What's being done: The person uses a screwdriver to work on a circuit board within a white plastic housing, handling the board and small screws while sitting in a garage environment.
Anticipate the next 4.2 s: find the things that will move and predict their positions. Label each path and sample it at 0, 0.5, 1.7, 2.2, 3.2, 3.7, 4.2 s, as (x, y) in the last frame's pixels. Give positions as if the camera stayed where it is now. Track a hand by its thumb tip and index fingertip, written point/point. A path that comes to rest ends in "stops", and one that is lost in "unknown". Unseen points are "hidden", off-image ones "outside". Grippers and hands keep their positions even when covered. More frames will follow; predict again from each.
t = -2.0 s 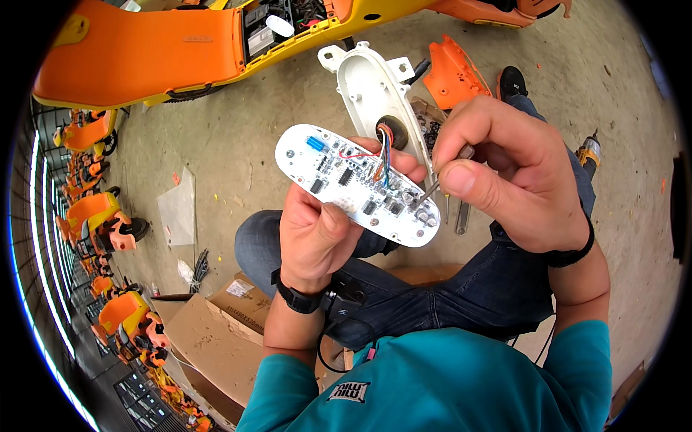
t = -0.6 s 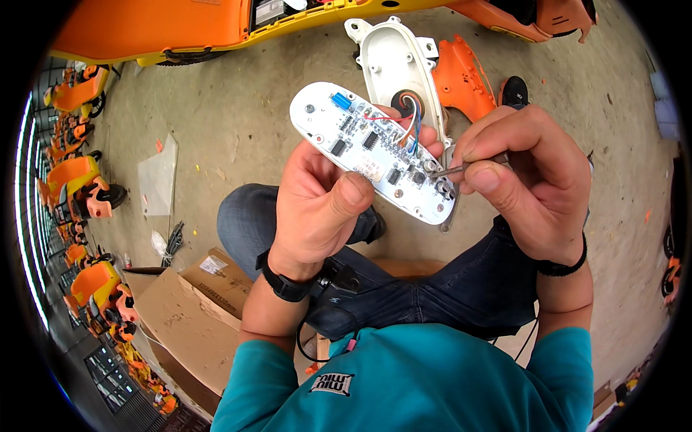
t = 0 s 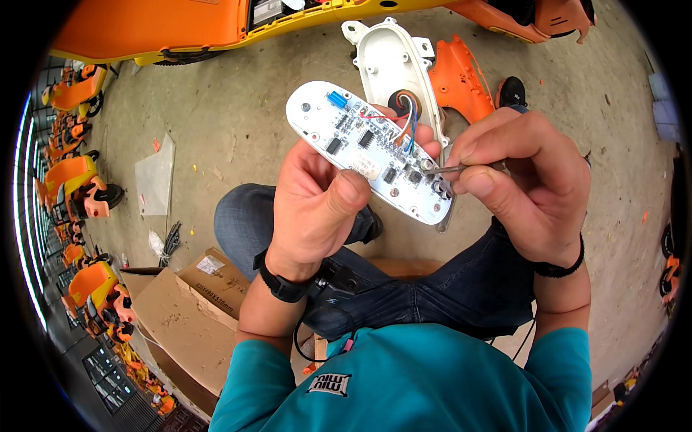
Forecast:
small metal screwdriver: (462, 167) (462, 169) (469, 173) (471, 170) (468, 174) (469, 174) (480, 161)
right hand: (466, 182)/(478, 159) (469, 181)/(476, 160) (482, 176)/(482, 157) (481, 176)/(481, 157) (475, 183)/(476, 159) (476, 179)/(476, 160) (487, 169)/(490, 151)

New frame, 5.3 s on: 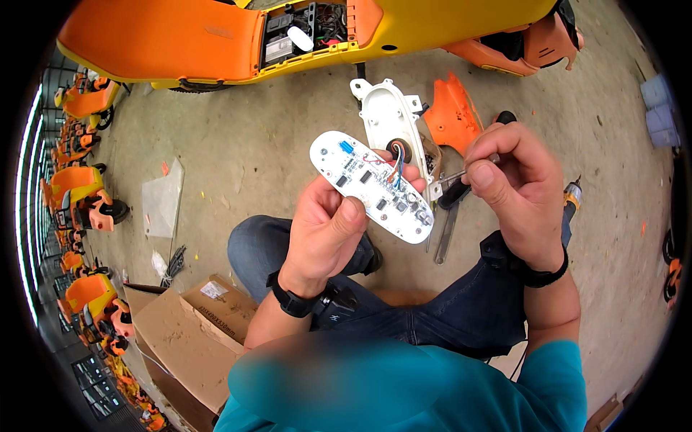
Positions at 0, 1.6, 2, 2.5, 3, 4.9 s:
small metal screwdriver: (465, 172) (448, 205) (444, 208) (445, 204) (446, 205) (457, 216)
right hand: (470, 174)/(471, 158) (450, 217)/(463, 204) (445, 219)/(459, 206) (455, 218)/(464, 203) (458, 217)/(465, 200) (468, 224)/(477, 210)

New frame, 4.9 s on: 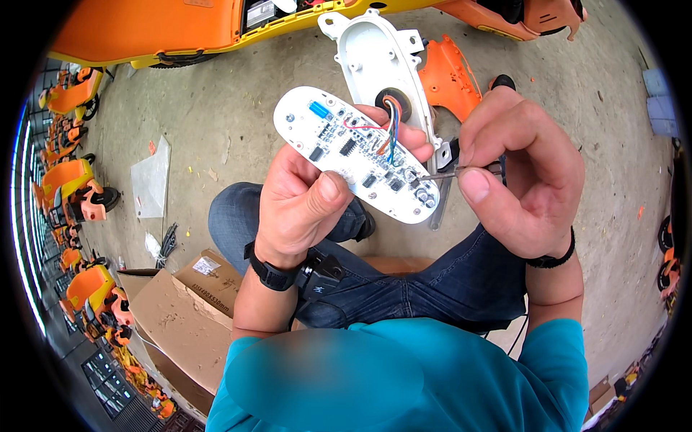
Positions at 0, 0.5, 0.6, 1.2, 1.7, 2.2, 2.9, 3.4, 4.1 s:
white plastic housing: hidden (393, 82) (399, 85) (409, 95) (409, 95) (408, 93) (409, 95) (410, 96) (392, 83)
right hand: (471, 183)/(482, 167) (467, 180)/(473, 158) (466, 179)/(468, 157) (463, 191)/(466, 175) (463, 193)/(467, 173) (463, 188)/(466, 171) (464, 189)/(469, 170) (461, 191)/(463, 174) (470, 174)/(468, 156)

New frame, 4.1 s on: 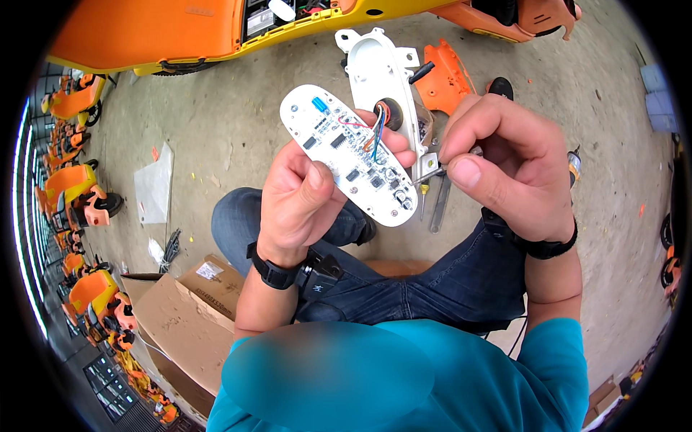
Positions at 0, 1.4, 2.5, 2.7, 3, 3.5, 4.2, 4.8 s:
small metal screwdriver: (444, 167) (444, 165) (435, 165) (430, 167) (428, 169) (430, 165) (428, 166) (427, 170)
left hand: (317, 173)/(366, 113) (314, 177)/(368, 114) (328, 185)/(378, 124) (331, 184)/(376, 124) (327, 186)/(371, 128) (326, 187)/(374, 125) stops
right hand: (457, 173)/(456, 156) (461, 167)/(458, 153) (446, 175)/(444, 153) (443, 173)/(440, 156) (441, 172)/(438, 156) (447, 168)/(441, 151) (445, 174)/(438, 155) (442, 172)/(430, 155)

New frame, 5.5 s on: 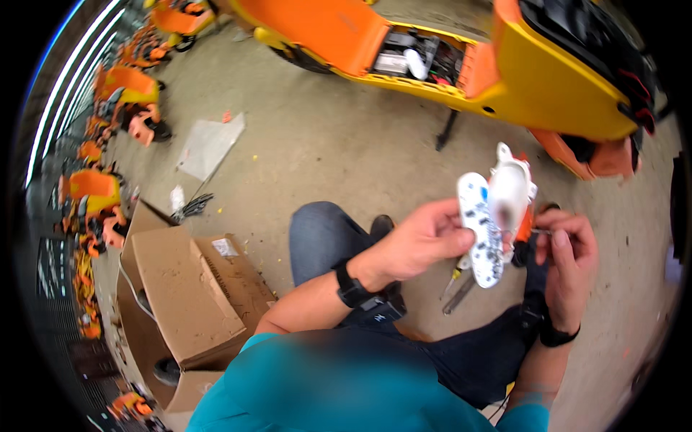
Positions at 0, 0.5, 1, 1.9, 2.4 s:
white oval circuit board: (480, 229) (498, 230) (470, 206) (467, 212) (460, 201)
white plastic housing: (510, 194) (504, 200) (492, 180) (502, 182) (496, 168)
small metal screwdriver: (544, 231) (544, 249) (541, 235) (534, 211) (507, 223)
left hand: (475, 237)/(500, 211) (500, 222)/(507, 212) (467, 203)/(485, 194) (457, 205)/(476, 189) (445, 197)/(474, 179)
right hand: (559, 231)/(555, 228) (568, 225)/(559, 230) (564, 203)/(552, 198) (537, 212)/(527, 197) (515, 204)/(488, 217)

